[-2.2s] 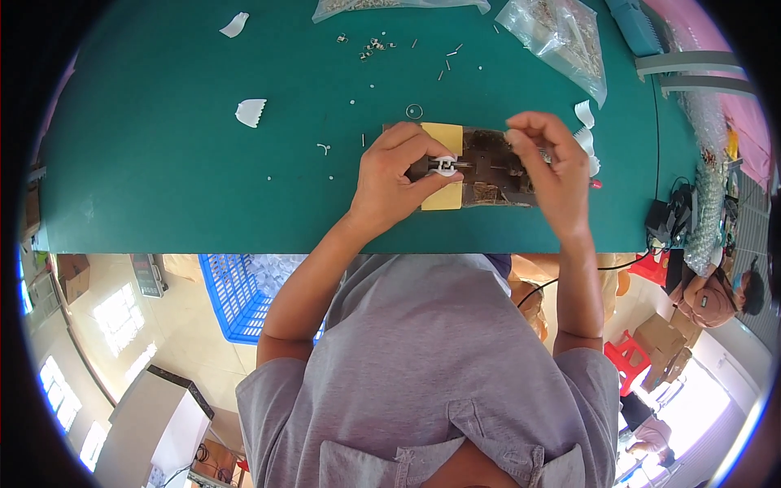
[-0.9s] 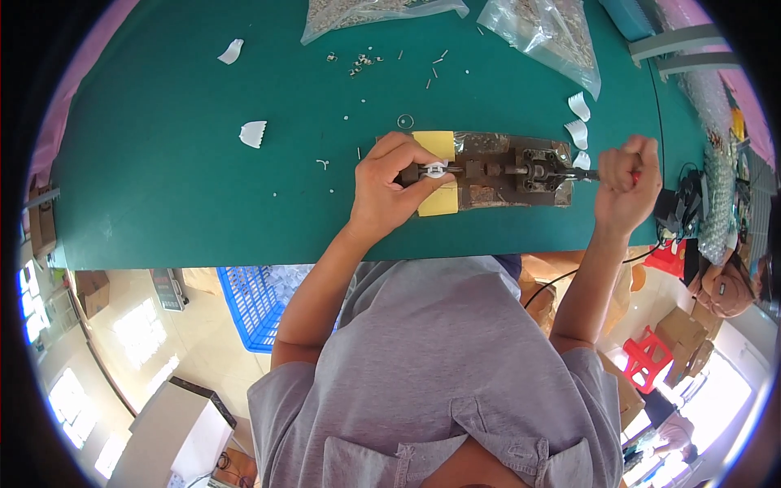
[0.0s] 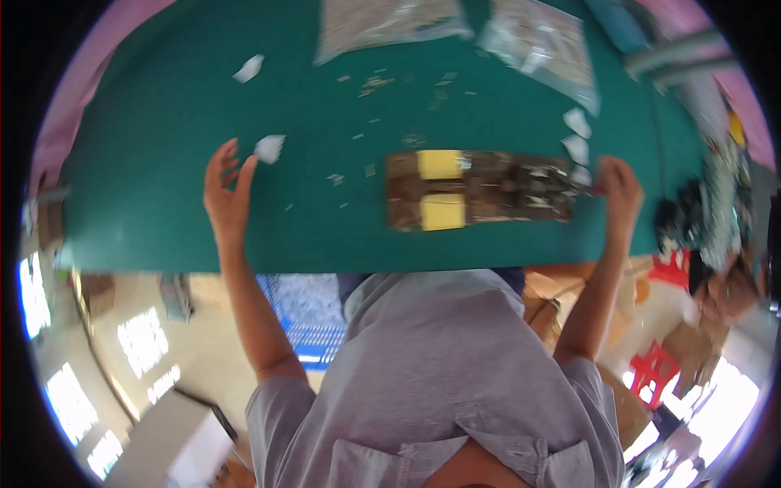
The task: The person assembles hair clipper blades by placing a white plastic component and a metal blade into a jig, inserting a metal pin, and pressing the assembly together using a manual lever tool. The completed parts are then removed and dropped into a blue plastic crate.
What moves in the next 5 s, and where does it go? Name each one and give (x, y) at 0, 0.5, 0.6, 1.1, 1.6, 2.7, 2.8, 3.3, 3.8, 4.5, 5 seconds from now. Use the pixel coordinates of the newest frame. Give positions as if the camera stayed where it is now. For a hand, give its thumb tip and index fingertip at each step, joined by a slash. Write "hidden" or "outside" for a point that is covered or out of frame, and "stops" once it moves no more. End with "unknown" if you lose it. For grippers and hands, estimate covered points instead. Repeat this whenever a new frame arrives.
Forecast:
white toothed plastic clip half: (269, 149) (322, 170) (387, 195) (449, 200) hidden (439, 195) (439, 194) (434, 196) (440, 194) stops
white toothed plastic clip half: (576, 149) (578, 140) (574, 136) (439, 169) (440, 174) (441, 181) stops
left hand: (250, 159)/(234, 141) (313, 182)/(312, 165) (368, 205)/(373, 188) (441, 217)/(458, 209) (436, 213)/(452, 195) (435, 199)/(438, 151) (436, 200)/(437, 150) (435, 202)/(440, 154) (437, 201)/(436, 156) (439, 199)/(438, 179) (442, 199)/(440, 178)
right hand: (606, 164)/(602, 161) (568, 155)/(577, 149) (561, 142)/(568, 138) (450, 172)/(439, 164) (459, 179)/(447, 171) (461, 205)/(455, 195) (460, 204)/(454, 192) (455, 207)/(449, 194) (451, 181)/(448, 174) (455, 100)/(457, 100) (436, 114)/(447, 111)

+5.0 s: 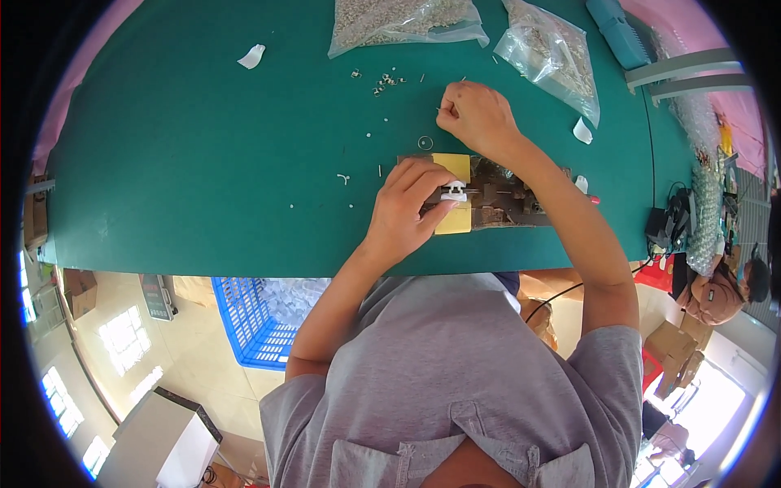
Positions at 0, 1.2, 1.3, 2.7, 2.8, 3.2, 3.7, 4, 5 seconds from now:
white toothed plastic clip half: (454, 196) (458, 197) (457, 196) (456, 197) (457, 196) (456, 199) (448, 197) (452, 195) (396, 246)
white toothed plastic clip half: (455, 185) (458, 186) (458, 184) (453, 188) (453, 188) (453, 190) (448, 186) (453, 186) (370, 234)
small metal pin: (439, 110) (471, 191) (471, 191) (471, 191) (471, 191) (471, 191) (471, 191) (471, 191) hidden
left hand: (450, 203)/(450, 182) (456, 202)/(451, 182) (458, 202)/(452, 182) (453, 202)/(449, 183) (454, 202)/(450, 183) (452, 204)/(450, 183) (445, 201)/(444, 181) (451, 196)/(446, 183) (391, 250)/(378, 226)
right hand: (444, 116)/(454, 114) (442, 106)/(439, 101) (433, 93)/(429, 89) (459, 194)/(461, 187) (461, 191)/(463, 184) (460, 193)/(463, 187) (458, 187)/(461, 181) (594, 185)/(592, 179) (631, 177)/(622, 189)

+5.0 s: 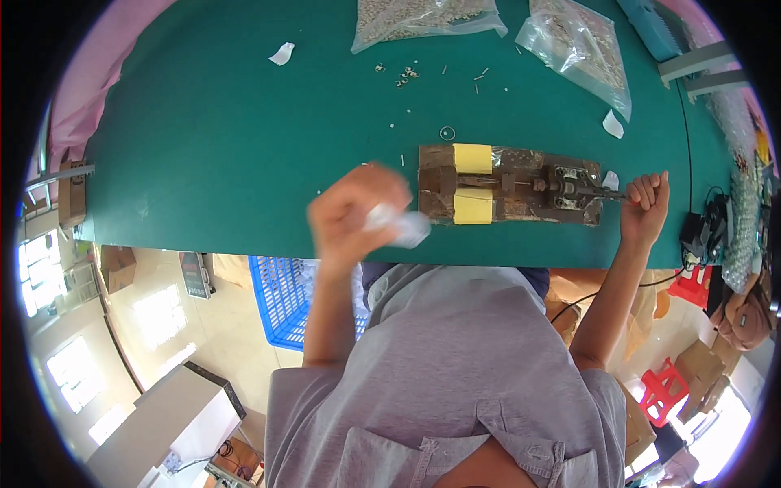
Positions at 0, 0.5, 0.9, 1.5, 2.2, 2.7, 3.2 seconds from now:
white toothed plastic clip half: (282, 54) (287, 51) (290, 63) (481, 194) (470, 184) (475, 186) (478, 187)
white toothed plastic clip half: (613, 124) (613, 124) (610, 125) (485, 147) (471, 173) stops
left hand: (404, 234)/(392, 210) (291, 58)/(283, 44) (281, 67)/(281, 59) (462, 198)/(475, 186) (463, 191)/(466, 139) (467, 190)/(464, 172) (472, 192)/(468, 174)
right hand: (666, 175)/(656, 187) (662, 180)/(649, 186) (614, 125)/(620, 124) (493, 155)/(486, 142) (489, 186)/(490, 169) (503, 95)/(500, 92) (487, 78)/(493, 75)

